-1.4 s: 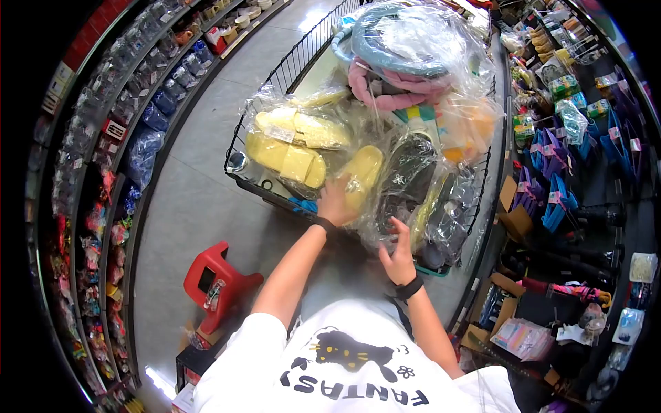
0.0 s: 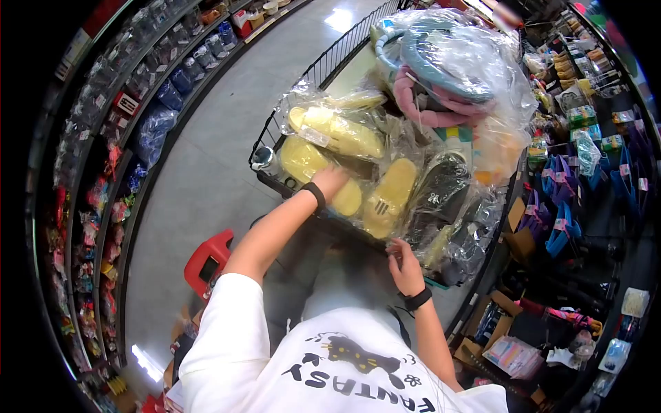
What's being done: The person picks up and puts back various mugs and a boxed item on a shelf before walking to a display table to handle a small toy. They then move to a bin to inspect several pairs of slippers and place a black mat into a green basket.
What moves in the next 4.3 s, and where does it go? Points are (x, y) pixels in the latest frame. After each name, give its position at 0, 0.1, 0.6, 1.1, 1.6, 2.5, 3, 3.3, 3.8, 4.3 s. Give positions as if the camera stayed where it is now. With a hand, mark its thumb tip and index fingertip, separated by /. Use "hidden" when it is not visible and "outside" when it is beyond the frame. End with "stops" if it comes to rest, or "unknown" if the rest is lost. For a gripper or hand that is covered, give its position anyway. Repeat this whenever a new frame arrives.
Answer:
left hand: (332, 195)/(349, 176) (342, 187)/(357, 167) (339, 158)/(349, 148) (370, 232)/(378, 209) (438, 317)/(455, 305) (466, 300)/(470, 289) (474, 303)/(475, 293) (461, 299)/(458, 291) (497, 291)/(494, 287) (499, 240)/(494, 240)
right hand: (392, 259)/(395, 240) (394, 258)/(397, 240) (406, 267)/(410, 253) (434, 304)/(435, 296) (460, 362)/(460, 358) (481, 375)/(482, 372) (506, 352)/(505, 349) (512, 338)/(511, 335) (537, 300)/(535, 298) (545, 254)/(543, 253)

